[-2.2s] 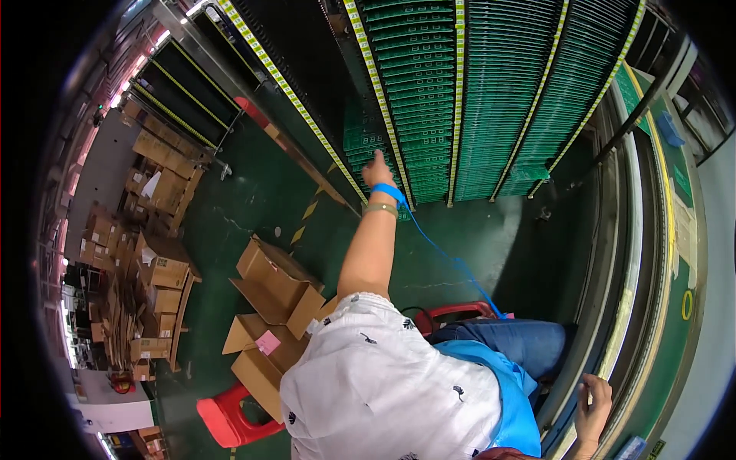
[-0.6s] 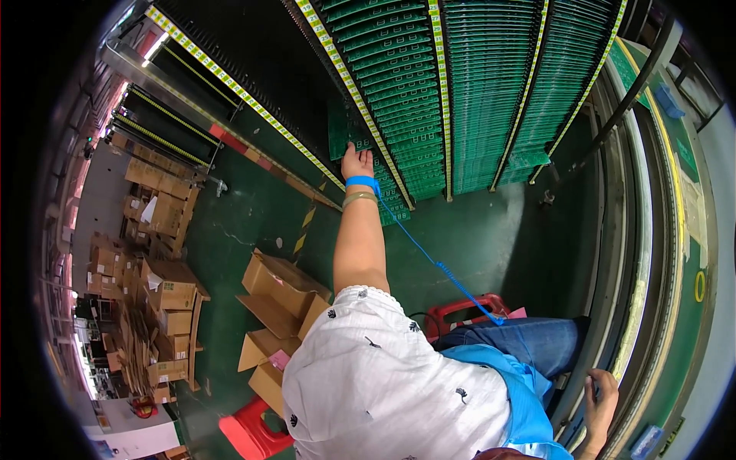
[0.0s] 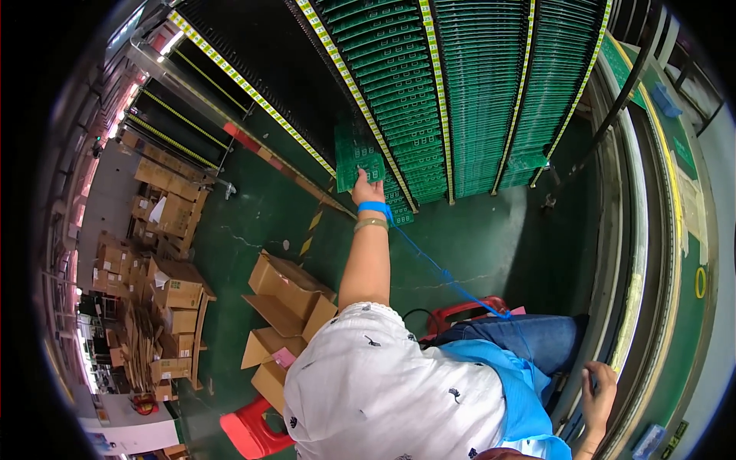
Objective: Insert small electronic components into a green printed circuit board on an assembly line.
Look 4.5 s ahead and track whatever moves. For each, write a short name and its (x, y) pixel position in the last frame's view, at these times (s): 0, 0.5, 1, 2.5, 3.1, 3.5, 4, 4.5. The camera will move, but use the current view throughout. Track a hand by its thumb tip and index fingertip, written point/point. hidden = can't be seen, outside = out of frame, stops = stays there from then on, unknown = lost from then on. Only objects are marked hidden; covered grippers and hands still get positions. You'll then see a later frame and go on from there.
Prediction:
green circuit board: (359, 159) (436, 242) (611, 425) outside outside stops
green circuit board: hidden hidden (637, 408) (588, 458) (602, 443) stops
green circuit board: hidden hidden hidden hidden hidden hidden (363, 153) (371, 167)
left hand: (359, 169)/(359, 169) (417, 291)/(424, 281) (600, 375)/(608, 373) (607, 401)/(609, 399) (621, 298)/(621, 294) (384, 181)/(388, 187) (362, 154)/(368, 158) (364, 175)/(370, 181)
right hand: (587, 375)/(590, 369) (586, 379)/(592, 370) (595, 459)/(602, 453) outside outside (610, 385)/(611, 381) (595, 379)/(596, 376) (591, 379)/(593, 375)

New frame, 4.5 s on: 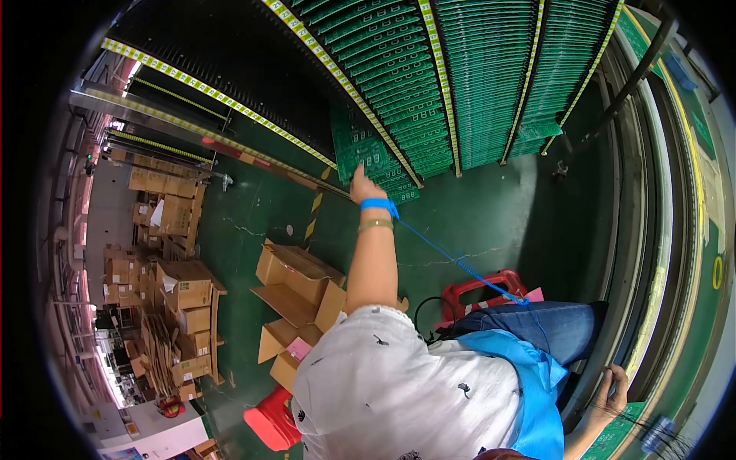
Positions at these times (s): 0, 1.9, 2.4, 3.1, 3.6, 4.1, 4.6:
green circuit board: (361, 149) (627, 394) (638, 356) (639, 344) (657, 347) stops
green circuit board: hidden (699, 287) (687, 256) (684, 254) (677, 246) stops
left hand: (355, 160)/(362, 165) (682, 214)/(686, 210) (676, 195)/(676, 198) (674, 197)/(673, 201) (667, 182)/(668, 187) (678, 177)/(675, 169) (483, 161)/(487, 167)
right hand: (610, 374)/(612, 369) (612, 447)/(616, 446) (630, 407)/(634, 409) (633, 395)/(636, 400) (635, 384)/(640, 390) (630, 378)/(642, 377) (623, 328)/(625, 321)

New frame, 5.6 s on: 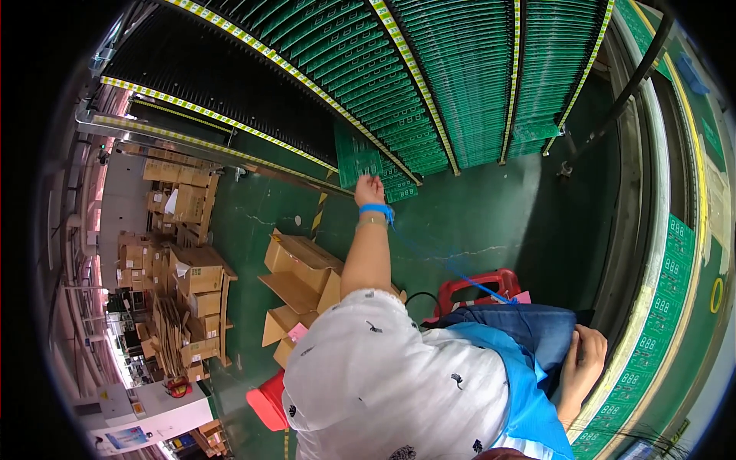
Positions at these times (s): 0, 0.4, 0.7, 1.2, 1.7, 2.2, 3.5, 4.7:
green circuit board: (359, 159) (363, 193) (487, 226) (608, 297) (627, 224) (632, 120) (642, 215) (617, 139)
left hand: (361, 172)/(363, 174) (374, 228)/(375, 223) (472, 278)/(483, 268) (631, 289)/(633, 291) (702, 234)/(697, 250) (697, 177)/(684, 162) (713, 190)/(707, 171) (667, 111)/(651, 106)
right hand: (578, 336)/(580, 330) (568, 339)/(569, 335) (541, 335)/(560, 312) (623, 366)/(634, 346) (619, 357)/(637, 342) (617, 360)/(624, 354) (686, 284)/(685, 272) (637, 253)/(654, 242)

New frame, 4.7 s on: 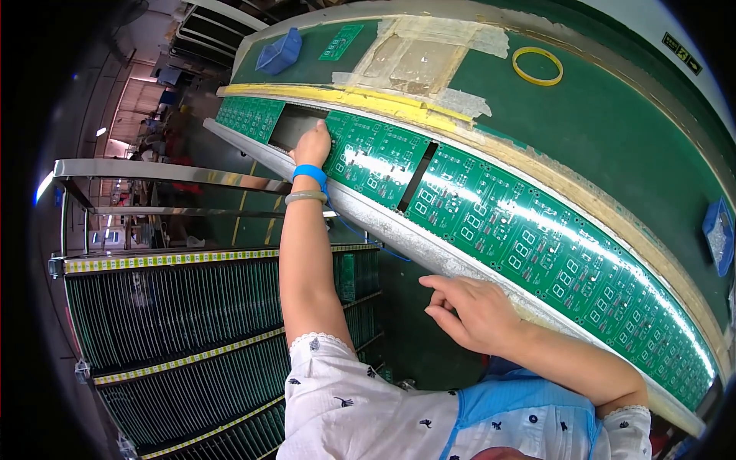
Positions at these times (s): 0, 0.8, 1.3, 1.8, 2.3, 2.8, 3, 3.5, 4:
green circuit board: (688, 374) (688, 374) (698, 377) (688, 358) (681, 352) (673, 356) stops
green circuit board: (644, 328) (644, 328) (644, 328) (672, 348) (658, 332) stops
green circuit board: (563, 270) (563, 270) (563, 270) (563, 270) (554, 233) (472, 211) stops
green circuit board: (466, 207) (466, 207) (466, 207) (466, 207) (445, 181) (415, 175) stops
green circuit board: (374, 159) (369, 154) (365, 143) (365, 143) (337, 142) (352, 145) stops
blue bin of clear LEDs: (720, 233) (720, 233) (720, 233) (720, 233) (720, 233) (720, 233) (717, 237) (726, 273) (726, 273)
left hand: (320, 123)/(322, 135) (376, 144)/(373, 129) (661, 358)/(675, 342) (658, 372)/(668, 346) (647, 333)/(644, 312) (711, 249)/(718, 227) (711, 230)/(714, 207) (713, 245)/(715, 240) (726, 316)/(726, 309)

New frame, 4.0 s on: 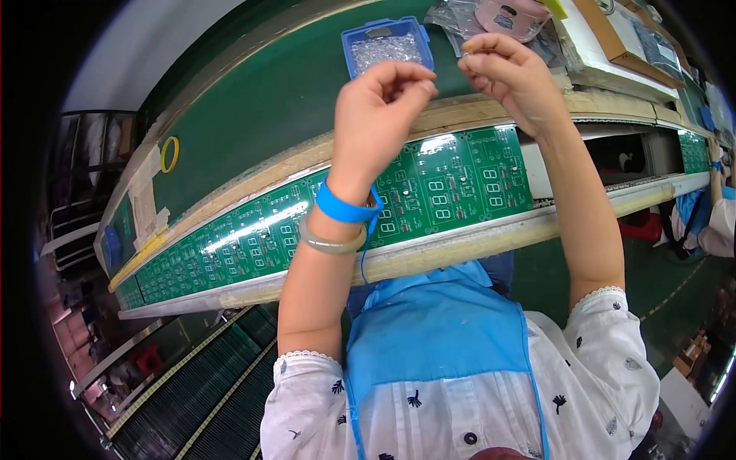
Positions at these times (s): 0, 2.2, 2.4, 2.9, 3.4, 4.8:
small clear LED: (465, 55) (488, 134) (487, 135) (491, 133) (493, 131) hidden
small clear LED: (435, 83) (475, 126) (478, 127) (484, 132) (487, 135) hidden
left hand: (428, 83)/(430, 77) (473, 129)/(473, 122) (476, 129)/(474, 124) (480, 134)/(481, 126) (476, 135)/(485, 125) (376, 54)/(372, 45)
right hand: (472, 58)/(461, 47) (497, 137)/(501, 130) (495, 139)/(498, 131) (500, 139)/(499, 122) (501, 137)/(501, 120) (407, 46)/(409, 43)

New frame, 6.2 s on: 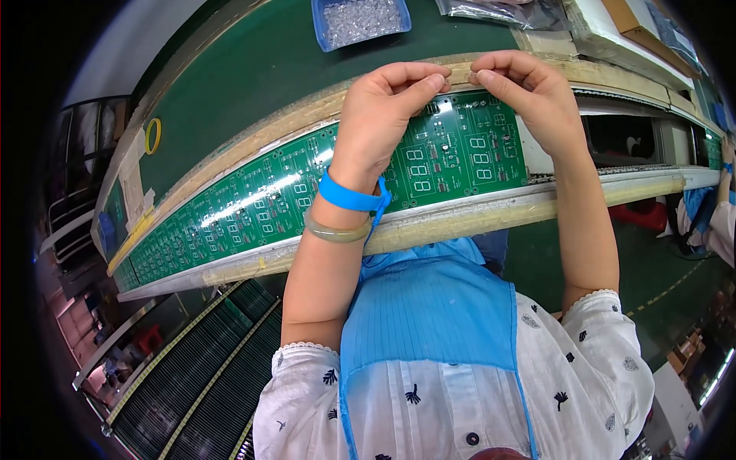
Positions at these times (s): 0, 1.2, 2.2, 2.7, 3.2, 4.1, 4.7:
small clear LED: (473, 76) (467, 99) (472, 101) (472, 101) (472, 101) hidden hidden
small clear LED: (447, 79) (443, 93) (459, 104) (462, 103) (463, 100) hidden hidden
left hand: (442, 77)/(446, 69) (439, 95)/(441, 86) (450, 106)/(455, 98) (455, 104)/(459, 94) (434, 74)/(430, 65) (353, 2)/(353, 1) (355, 12)/(353, 12)
right hand: (481, 74)/(472, 65) (478, 101)/(479, 97) (491, 79)/(492, 72) (492, 80)/(493, 72) (490, 53)/(490, 42) outside (384, 6)/(381, 1)

